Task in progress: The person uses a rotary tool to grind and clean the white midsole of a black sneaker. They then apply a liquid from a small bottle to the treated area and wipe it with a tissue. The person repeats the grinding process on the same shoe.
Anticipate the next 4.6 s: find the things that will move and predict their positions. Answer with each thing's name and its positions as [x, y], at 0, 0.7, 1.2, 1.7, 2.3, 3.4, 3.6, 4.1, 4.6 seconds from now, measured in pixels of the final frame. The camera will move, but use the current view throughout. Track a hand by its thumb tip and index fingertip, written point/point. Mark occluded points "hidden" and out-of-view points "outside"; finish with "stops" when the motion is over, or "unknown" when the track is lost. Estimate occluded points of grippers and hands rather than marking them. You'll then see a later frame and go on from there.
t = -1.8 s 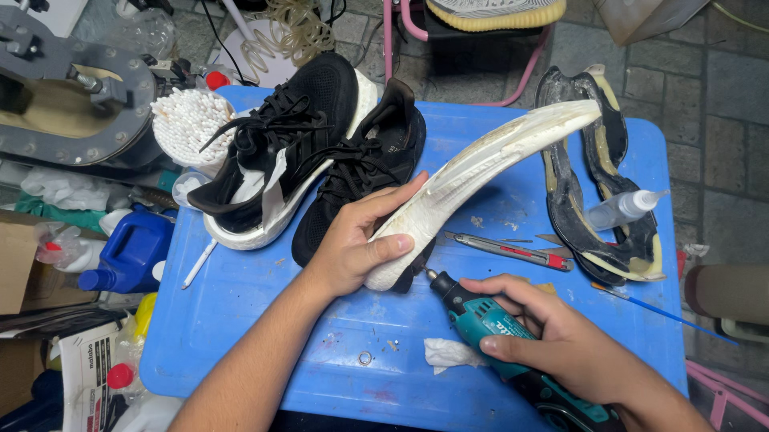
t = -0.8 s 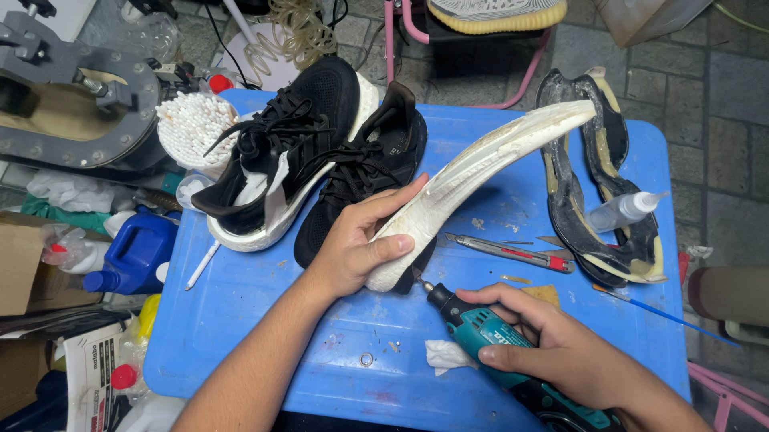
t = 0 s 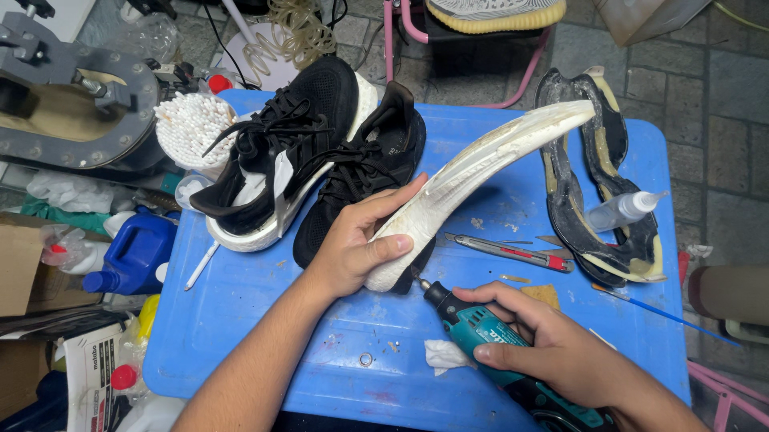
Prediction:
white foam midsole with black heel trim: [463, 176] [466, 179] [433, 170] [421, 183] [424, 228] [445, 245] [435, 259] [505, 160] [519, 149]
teal and black rotary tool: [495, 346] [493, 343] [532, 334] [534, 334] [552, 289] [543, 293] [551, 281] [526, 286] [517, 280]
left hand: [410, 245]/[423, 182] [412, 248]/[425, 183] [387, 226]/[418, 188] [371, 240]/[408, 199] [389, 243]/[398, 209] [447, 360]/[427, 284] [417, 362]/[389, 289] [447, 302]/[425, 220] [454, 283]/[380, 193]
right hand: [478, 350]/[449, 298] [477, 348]/[454, 294] [529, 344]/[509, 275] [533, 354]/[503, 292] [584, 278]/[546, 210] [545, 278]/[554, 220] [537, 257]/[562, 210] [500, 262]/[530, 203] [488, 266]/[520, 204]

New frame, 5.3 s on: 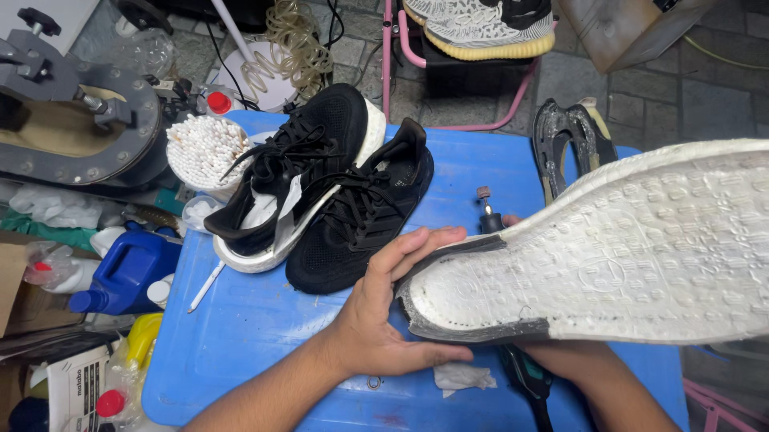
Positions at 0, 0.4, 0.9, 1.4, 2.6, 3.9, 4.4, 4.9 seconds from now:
white foam midsole with black heel trim: [607, 262] [611, 269] [582, 339] [563, 342] [593, 335] [605, 321] [549, 329] [535, 329]
left hand: [465, 359]/[417, 236] [444, 338]/[460, 232] [435, 285]/[444, 230] [426, 282]/[442, 233] [436, 285]/[440, 241] [455, 323]/[482, 294] [454, 297]/[425, 229] [416, 252]/[419, 255]
right hand: [482, 317]/[508, 231] [499, 338]/[516, 238] [471, 349]/[537, 263] [467, 349]/[524, 283] [480, 362]/[532, 265] [580, 264]/[526, 234] [522, 339]/[564, 284] [463, 328]/[549, 304]

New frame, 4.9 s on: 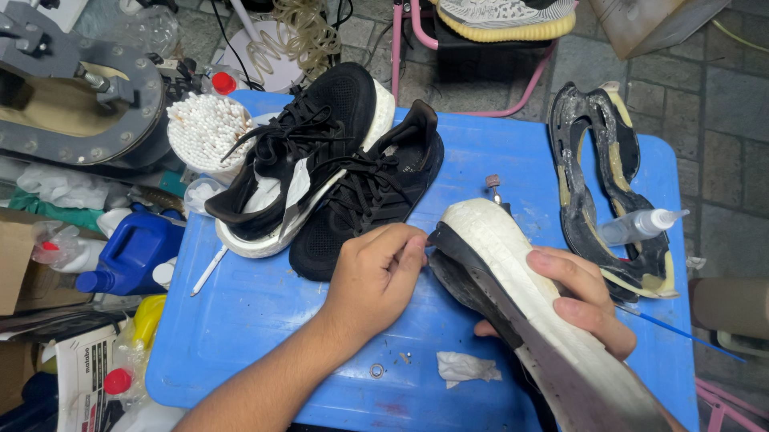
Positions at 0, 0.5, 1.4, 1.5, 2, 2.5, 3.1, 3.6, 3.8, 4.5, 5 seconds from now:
white foam midsole with black heel trim: [547, 324] [488, 311] [588, 337] [594, 334] [602, 325] [599, 304] [596, 300] [596, 291] [594, 295] [592, 282] [584, 268]
left hand: [423, 241]/[426, 245] [424, 263]/[416, 257] [443, 281]/[454, 228] [443, 278]/[450, 233] [442, 293]/[450, 249] [434, 295]/[452, 274] [433, 295]/[440, 276] [417, 261]/[416, 245] [440, 306]/[458, 261] [424, 266]/[445, 226] [439, 272]/[444, 268]
right hand: [471, 321]/[563, 298] [481, 344]/[516, 329] [506, 343]/[532, 260] [498, 353]/[533, 257] [480, 366]/[502, 267] [485, 365]/[513, 263] [485, 362]/[514, 267] [523, 364]/[531, 252] [518, 370]/[528, 256] [536, 363]/[526, 256] [528, 391]/[517, 295]

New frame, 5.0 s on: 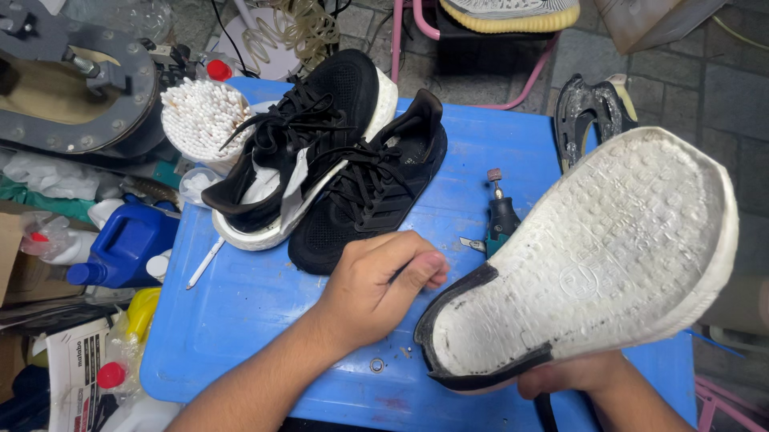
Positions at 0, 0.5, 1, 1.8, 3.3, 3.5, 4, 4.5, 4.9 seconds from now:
white foam midsole with black heel trim: [589, 264] [594, 264] [595, 325] [577, 322] [478, 236] [457, 250] [447, 253] [456, 282] [451, 286]
teal and black rotary tool: [502, 232] [502, 232] [502, 232] [502, 232] [502, 232] [571, 420] [532, 391] [585, 381] outside
left hand: [446, 266]/[450, 262] [454, 271]/[466, 257] [446, 267]/[451, 233] [448, 266]/[450, 231] [411, 397]/[389, 362] [411, 400]/[384, 360] [406, 390]/[390, 358] [402, 402]/[378, 350] [274, 241]/[229, 203]
right hand: [530, 387]/[519, 290] [532, 382]/[517, 276] [580, 272]/[519, 233] [568, 277]/[510, 226] [558, 280]/[544, 249] [518, 302]/[526, 265] [492, 338]/[519, 257] [551, 345]/[574, 263] [498, 246]/[484, 186]

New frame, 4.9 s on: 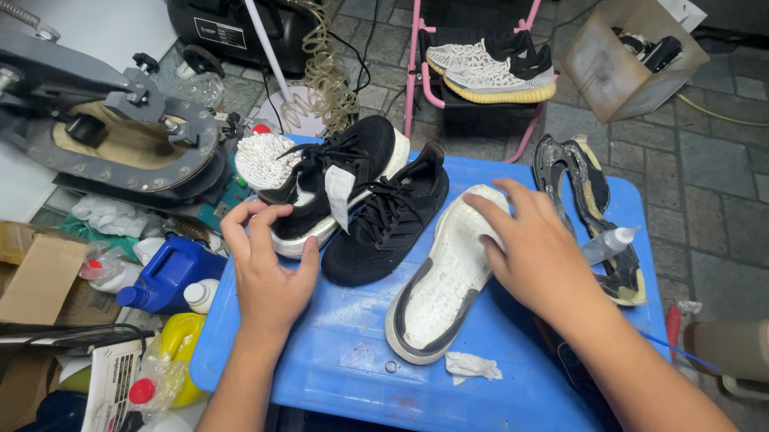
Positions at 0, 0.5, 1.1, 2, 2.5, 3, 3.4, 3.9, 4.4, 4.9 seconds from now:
white foam midsole with black heel trim: [449, 274] [449, 274] [449, 274] [449, 274] [449, 274] [462, 273] [459, 271] [460, 282] [468, 282] [490, 267]
black sneaker upper with white tag: [334, 174] [329, 174] [321, 202] stops
black sneaker upper: [386, 218] [380, 215] [393, 210] [421, 204] stops
crumpled white tissue: [471, 367] [471, 367] [471, 367] [471, 367] [471, 367] [471, 367] [471, 367] [480, 378] [482, 387] [482, 387]
left hand: [312, 242]/[283, 210] [307, 236]/[266, 201] [288, 235]/[268, 228] [263, 215]/[233, 213] [406, 275]/[400, 260] [433, 281]/[437, 252] [407, 248]/[409, 229] [396, 247]/[390, 220] [394, 238]/[376, 237] [412, 268]/[408, 218]
right hand: [485, 246]/[470, 199] [438, 215]/[437, 186] [421, 172]/[429, 145] [510, 326]/[504, 276] [561, 340]/[545, 297] [541, 335]/[546, 292] [496, 307]/[479, 269] [466, 405]/[472, 333] [462, 393]/[478, 345] [477, 381]/[500, 335]

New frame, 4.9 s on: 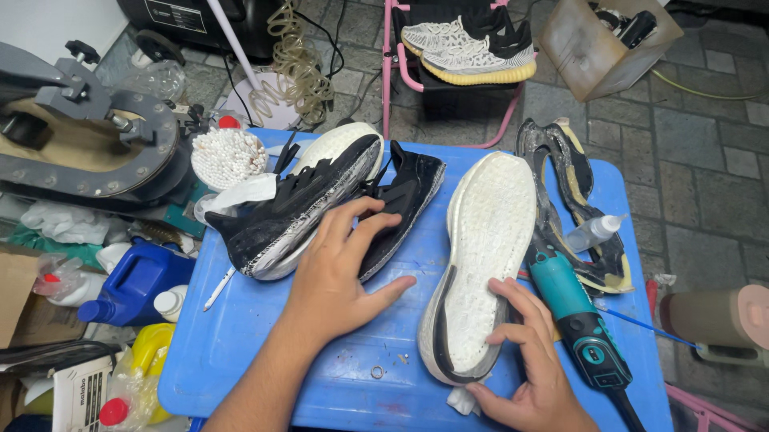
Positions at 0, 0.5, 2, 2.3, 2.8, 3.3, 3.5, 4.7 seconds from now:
white foam midsole with black heel trim: [478, 266] [486, 264] [478, 279] [452, 283] [450, 288] [444, 284] stops
black sneaker upper: [399, 206] [406, 188] [391, 204] stops
left hand: [397, 273]/[391, 220] [405, 256]/[408, 209] [444, 257]/[448, 234] [422, 266]/[441, 230] [439, 271]/[446, 234] stops
right hand: [468, 385]/[491, 337] [470, 383]/[497, 337] [513, 306]/[479, 270] [467, 324]/[448, 281] [462, 316]/[468, 297] [460, 313]/[465, 305] [476, 305]/[479, 301] [457, 308]/[464, 299]

